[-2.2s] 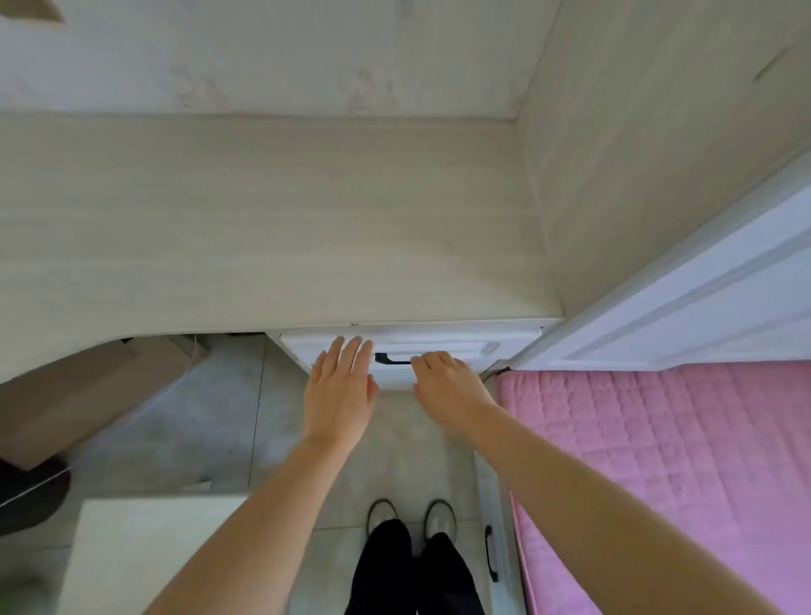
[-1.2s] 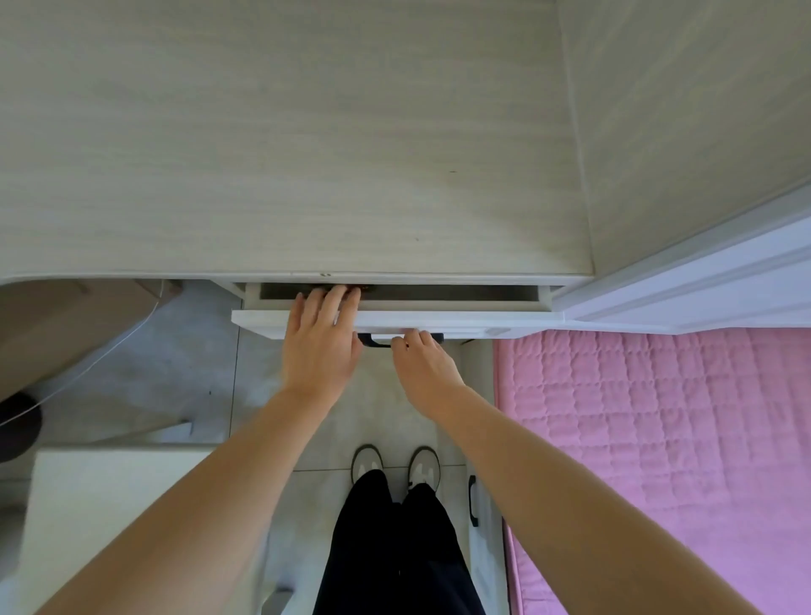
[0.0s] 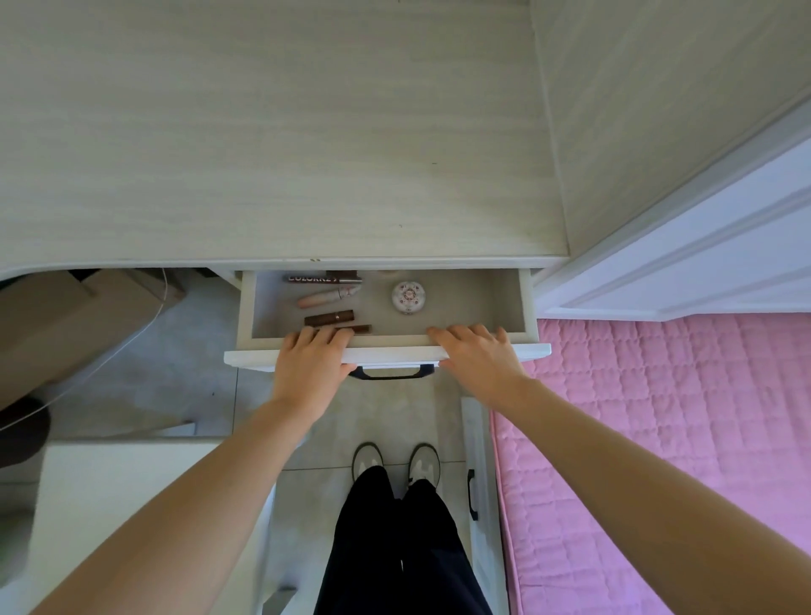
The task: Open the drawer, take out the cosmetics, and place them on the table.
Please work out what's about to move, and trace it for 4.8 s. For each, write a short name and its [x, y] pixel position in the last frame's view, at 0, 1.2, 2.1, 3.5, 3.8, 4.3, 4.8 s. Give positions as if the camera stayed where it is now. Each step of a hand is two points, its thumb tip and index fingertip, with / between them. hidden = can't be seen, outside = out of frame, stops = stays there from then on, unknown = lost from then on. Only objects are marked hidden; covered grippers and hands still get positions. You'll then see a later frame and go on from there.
white drawer with black handle: [388, 317] [387, 368] [401, 391] stops
round silver compact with ring: hidden [311, 320] [309, 306] [324, 326] [297, 302] [216, 169] [214, 101]
round pink and blue patterned compact: hidden [389, 353] [379, 338] [392, 339] [386, 309] [329, 170] [303, 101]
left hand: [353, 362]/[346, 333] [350, 501]/[344, 460] [303, 335]/[322, 299] [352, 350]/[332, 306] [330, 326]/[306, 277] [245, 201]/[227, 136] [225, 131]/[228, 73]
right hand: [445, 358]/[432, 325] [444, 496]/[432, 455] [378, 351]/[388, 316] [374, 358]/[386, 322] [366, 330]/[375, 278] [313, 196]/[314, 135] [295, 125]/[293, 69]

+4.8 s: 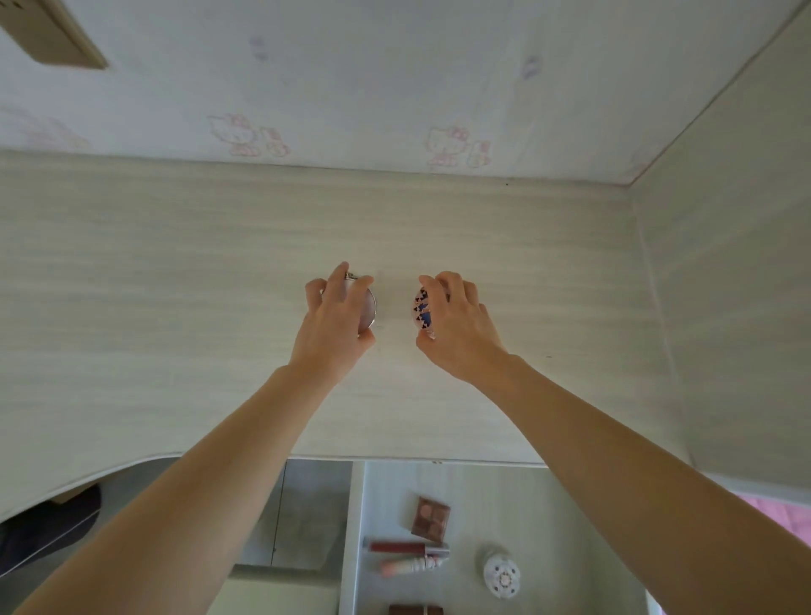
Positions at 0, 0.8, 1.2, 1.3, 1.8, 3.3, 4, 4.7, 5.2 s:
round silver compact with ring: [355, 308] [360, 331] [360, 305] [358, 295] [356, 276] stops
round pink and blue patterned compact: [435, 308] [422, 331] [421, 305] [420, 296] [416, 279] stops
square brown eyeshadow palette: [430, 519] [430, 519] [430, 519] [430, 519] [430, 519] [432, 518] [431, 513] [434, 522] [376, 426]
small white floral jar: [502, 574] [502, 574] [502, 574] [502, 574] [502, 574] [499, 572] [494, 565] [496, 554] [476, 452]
left hand: [359, 330]/[367, 279] [371, 354]/[369, 313] [371, 323]/[367, 285] [368, 312]/[364, 275] [365, 297]/[360, 254] [438, 545]/[430, 509] [439, 528]/[434, 502] [454, 553]/[445, 503] [396, 450]/[379, 405]
right hand: [426, 330]/[426, 277] [414, 347]/[416, 306] [417, 319]/[419, 285] [414, 310]/[417, 276] [411, 297]/[412, 259] [500, 575]/[496, 536] [492, 577]/[496, 544] [480, 587]/[490, 537] [447, 470]/[470, 427]

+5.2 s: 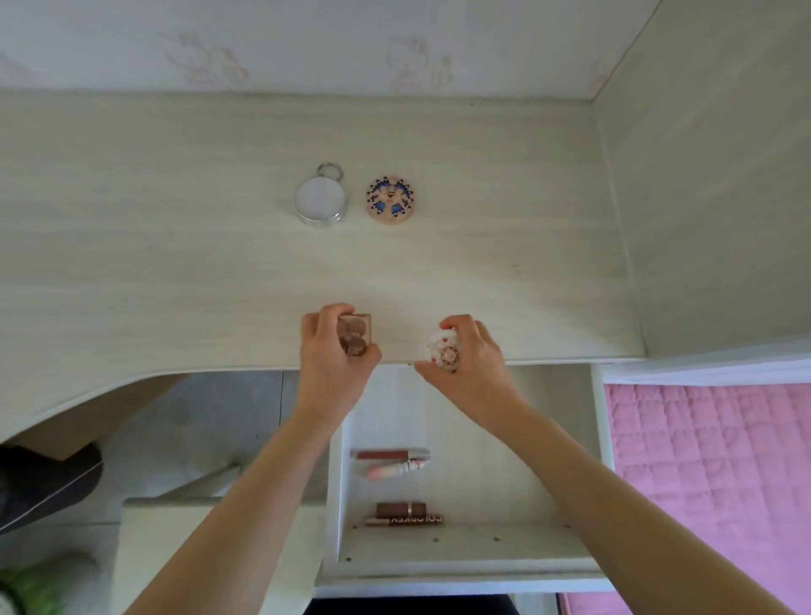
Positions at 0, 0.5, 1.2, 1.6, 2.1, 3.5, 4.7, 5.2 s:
square brown eyeshadow palette: [352, 334] [332, 268] [337, 271] [335, 272] [328, 251] stops
small white floral jar: [447, 351] [404, 256] [390, 266] [390, 268] [391, 241] stops
red lip gloss with silver cap: [392, 454] [392, 454] [392, 454] [392, 454] [392, 454] [405, 457] [414, 436] [405, 457]
brown lipstick with gold band: [402, 510] [402, 510] [402, 510] [402, 510] [402, 510] [402, 510] [431, 485] [414, 508]
left hand: [371, 349]/[353, 309] [346, 279]/[324, 238] [355, 275]/[315, 248] [344, 299]/[341, 269] [336, 274]/[333, 246] [402, 457]/[402, 447] [400, 448]/[407, 436] [403, 477]/[396, 459]
right hand: [419, 362]/[440, 325] [382, 268]/[404, 232] [368, 279]/[387, 237] [381, 289]/[392, 244] [384, 258]/[391, 214] [437, 493]/[429, 470] [435, 507]/[429, 499] [418, 515]/[415, 515]

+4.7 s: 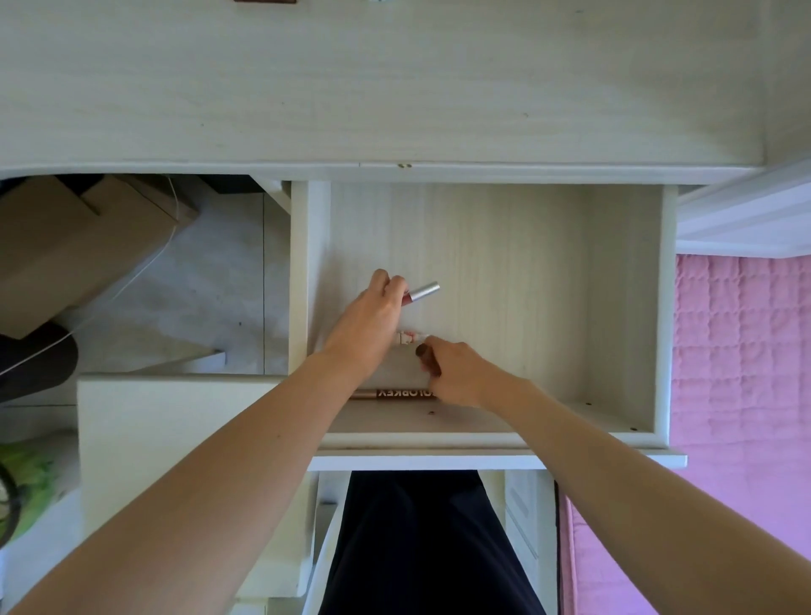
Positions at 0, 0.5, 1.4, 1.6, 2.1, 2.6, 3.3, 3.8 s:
red lip gloss with silver cap: [408, 298] [397, 325] [384, 306] [397, 294] [468, 270] [472, 54] outside outside
pink and white lip tube: [403, 339] [402, 339] [396, 317] [411, 308] [490, 274] [499, 70] outside outside
brown lipstick with gold band: [427, 356] [406, 381] [448, 364] [499, 334] [606, 269] [625, 72] outside outside
slim brown lip gloss with gold cap: [393, 393] [393, 394] [438, 382] [480, 350] [577, 281] [601, 78] outside outside
left hand: [390, 310]/[399, 295] [392, 345]/[385, 325] [404, 317]/[385, 325] [423, 300]/[411, 310] [507, 263]/[502, 278] [516, 57]/[506, 80] outside outside
right hand: [432, 379]/[424, 370] [410, 387]/[407, 388] [440, 388]/[437, 386] [478, 365]/[475, 353] [572, 285]/[560, 268] [596, 82]/[586, 65] outside outside

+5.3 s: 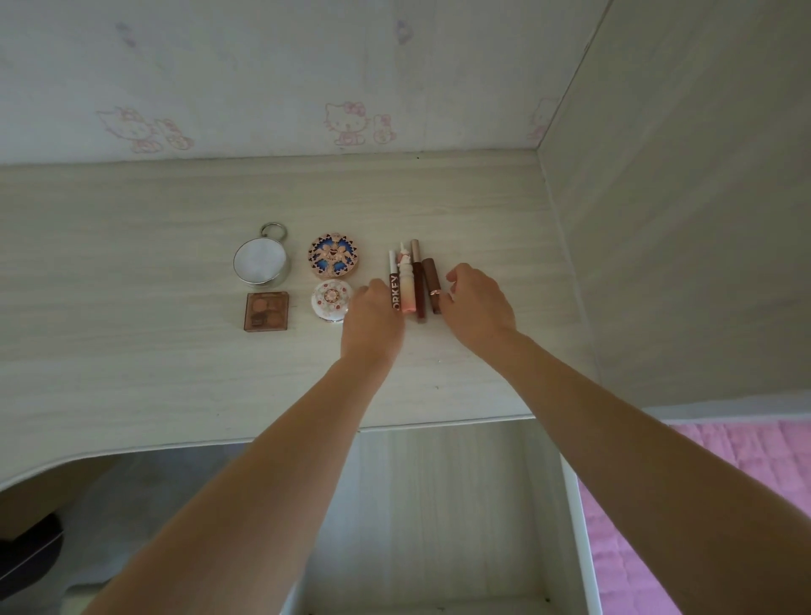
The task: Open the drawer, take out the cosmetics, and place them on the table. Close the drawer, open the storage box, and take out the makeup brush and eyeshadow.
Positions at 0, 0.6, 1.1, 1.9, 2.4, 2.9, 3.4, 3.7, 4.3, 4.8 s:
white drawer with black handle: [437, 533] [437, 533] [437, 533] [426, 521] [429, 506] [428, 482] [424, 460] stops
brown lipstick with gold band: [432, 285] [449, 290] stops
left hand: [382, 306]/[386, 299] [398, 513]/[401, 487] outside outside outside/[403, 596] [398, 574]/[397, 531] [393, 514]/[392, 474] [392, 496]/[390, 458] [381, 485]/[383, 460] [393, 509]/[397, 501]
right hand: [445, 287]/[450, 277] [493, 499]/[486, 463] outside outside outside/[482, 593] [511, 577]/[474, 530] [494, 517]/[466, 474] [477, 497]/[465, 458] [486, 480]/[474, 456] [477, 501]/[471, 495]

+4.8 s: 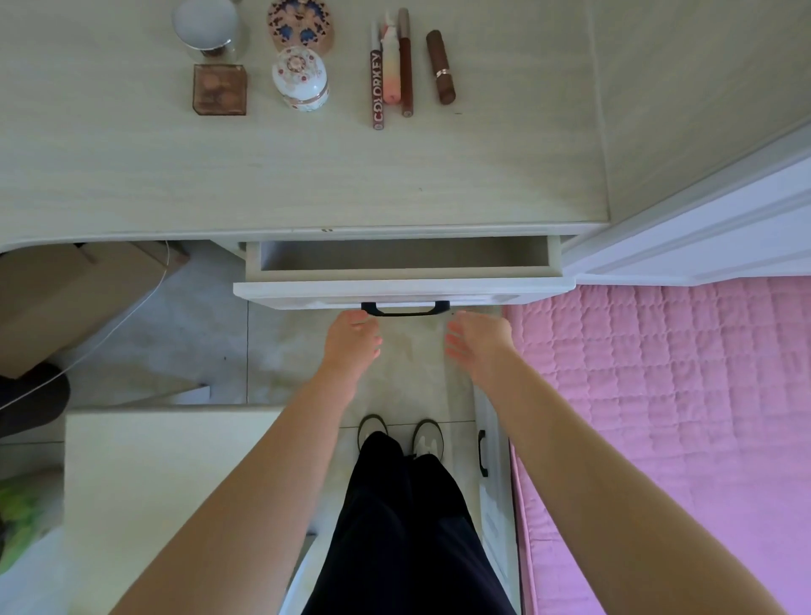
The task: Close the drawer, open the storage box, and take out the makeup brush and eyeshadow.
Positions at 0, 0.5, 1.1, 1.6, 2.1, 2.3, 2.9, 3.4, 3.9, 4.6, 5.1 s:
white drawer with black handle: [404, 275] [404, 273] [403, 267] [402, 269] [404, 281] [403, 258] [406, 251] [401, 255] [401, 255] [401, 255] hidden
left hand: [370, 325]/[375, 319] [375, 302]/[376, 298] [373, 290]/[376, 280] [376, 293]/[379, 288] [377, 315]/[379, 310] [370, 275]/[373, 267] [369, 254]/[375, 252] [374, 275]/[378, 273] [431, 369]/[436, 350] outside outside
right hand: [456, 322]/[452, 319] [435, 298]/[436, 296] [441, 288]/[436, 284] [443, 294]/[435, 288] [448, 315]/[439, 309] [446, 276]/[440, 267] [444, 257]/[438, 250] [456, 269]/[450, 269] [509, 409]/[511, 386] outside outside

